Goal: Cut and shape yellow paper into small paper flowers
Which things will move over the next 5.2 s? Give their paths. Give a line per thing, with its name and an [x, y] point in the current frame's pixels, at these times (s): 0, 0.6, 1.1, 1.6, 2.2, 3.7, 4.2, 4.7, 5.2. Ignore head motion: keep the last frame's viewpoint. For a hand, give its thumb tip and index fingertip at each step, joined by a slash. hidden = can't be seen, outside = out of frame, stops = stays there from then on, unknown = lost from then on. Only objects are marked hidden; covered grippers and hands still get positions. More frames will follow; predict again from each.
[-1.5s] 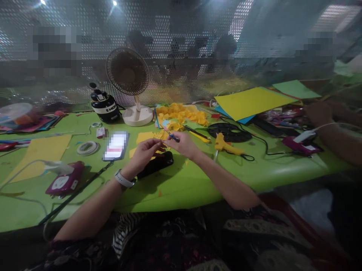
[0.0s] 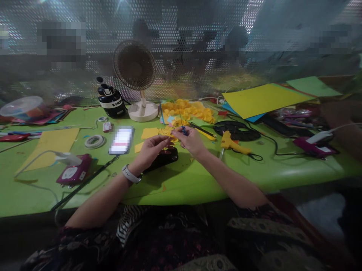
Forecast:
thin blue-handled craft tool: [183, 129] [174, 133] [174, 133] [174, 134] [174, 135] hidden hidden hidden hidden
left hand: [171, 140]/[171, 140] [164, 134]/[163, 134] [165, 136]/[165, 135] [164, 136]/[164, 136] [165, 136]/[164, 137] [162, 134]/[161, 134] [161, 134]/[159, 137] [161, 134]/[159, 136] [161, 133]/[159, 134]
right hand: [170, 130]/[176, 134] [168, 133]/[175, 143] [169, 134]/[177, 144] [169, 136]/[176, 145] [169, 137]/[176, 145] [168, 137]/[168, 140] [166, 142]/[167, 143] [167, 139]/[166, 142] [168, 138]/[165, 138]

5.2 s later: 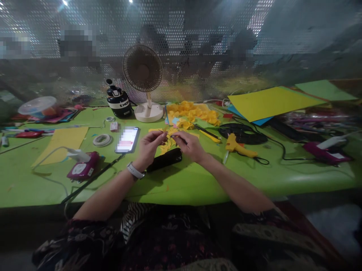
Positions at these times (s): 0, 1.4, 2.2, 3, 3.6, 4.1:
thin blue-handled craft tool: hidden hidden [179, 139] [178, 137] [180, 139] [187, 133]
left hand: [166, 134]/[164, 134] [168, 136]/[166, 137] [162, 131]/[161, 134] [169, 137]/[169, 143] [169, 138]/[170, 142] [175, 142]/[174, 139]
right hand: [173, 138]/[170, 138] [173, 140]/[169, 138] [173, 140]/[171, 137] [173, 140]/[174, 143] [169, 145]/[173, 145] [176, 134]/[177, 137]

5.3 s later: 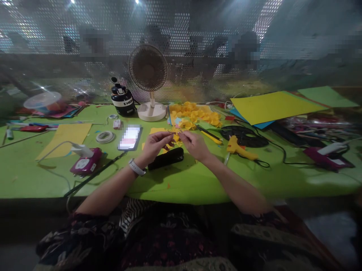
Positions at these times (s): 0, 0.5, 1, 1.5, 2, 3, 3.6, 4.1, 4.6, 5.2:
thin blue-handled craft tool: [182, 133] [182, 135] [183, 137] [183, 141] stops
left hand: [173, 137]/[174, 135] [174, 137]/[173, 137] [173, 137]/[172, 138] [170, 134]/[169, 137] [169, 134]/[167, 139] [171, 136]/[167, 137] [171, 135]/[167, 137] [172, 136]/[169, 136] stops
right hand: [178, 134]/[182, 142] [177, 136]/[181, 144] [177, 137]/[180, 145] [174, 142]/[172, 142] stops

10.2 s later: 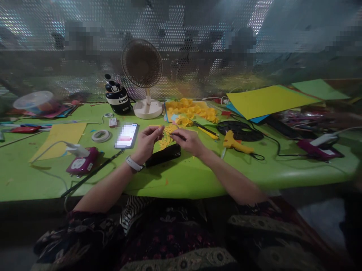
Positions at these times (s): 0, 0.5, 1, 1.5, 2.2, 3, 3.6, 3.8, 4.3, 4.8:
thin blue-handled craft tool: [178, 135] [179, 135] [184, 128] [179, 137] [178, 139] [178, 137] hidden hidden hidden hidden
left hand: [164, 127]/[161, 130] [164, 128]/[161, 130] [163, 128]/[160, 128] [169, 138]/[169, 137] [170, 139]/[169, 139] [169, 134]/[168, 133] [163, 128]/[161, 127] [164, 129]/[163, 128] [168, 133]/[167, 131] [163, 127]/[162, 127]
right hand: [171, 136]/[171, 137] [170, 137]/[172, 137] [176, 129]/[180, 129] [172, 139]/[171, 134] [172, 138]/[170, 138] [173, 137]/[171, 135] [197, 133]/[196, 133] [190, 129]/[189, 128] [171, 138]/[168, 135] [180, 134]/[177, 135]

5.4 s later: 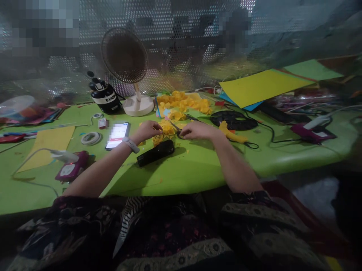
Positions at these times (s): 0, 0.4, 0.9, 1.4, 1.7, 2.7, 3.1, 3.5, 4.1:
fringed yellow paper strip: [161, 132] [164, 131] [156, 124] [153, 128] [159, 130] [162, 128] [161, 128] stops
yellow hot glue gun: [230, 134] [230, 134] [225, 132] [211, 121] [193, 107] [180, 117] stops
left hand: [163, 134]/[161, 132] [163, 132]/[165, 132] [156, 126]/[153, 124] [153, 127]/[152, 128] [157, 132]/[156, 135] [162, 136]/[159, 132] [162, 131]/[158, 133] [162, 132]/[157, 131] [160, 131]/[154, 133]
right hand: [185, 138]/[180, 138] [202, 118]/[201, 115] [232, 140]/[230, 133] unknown

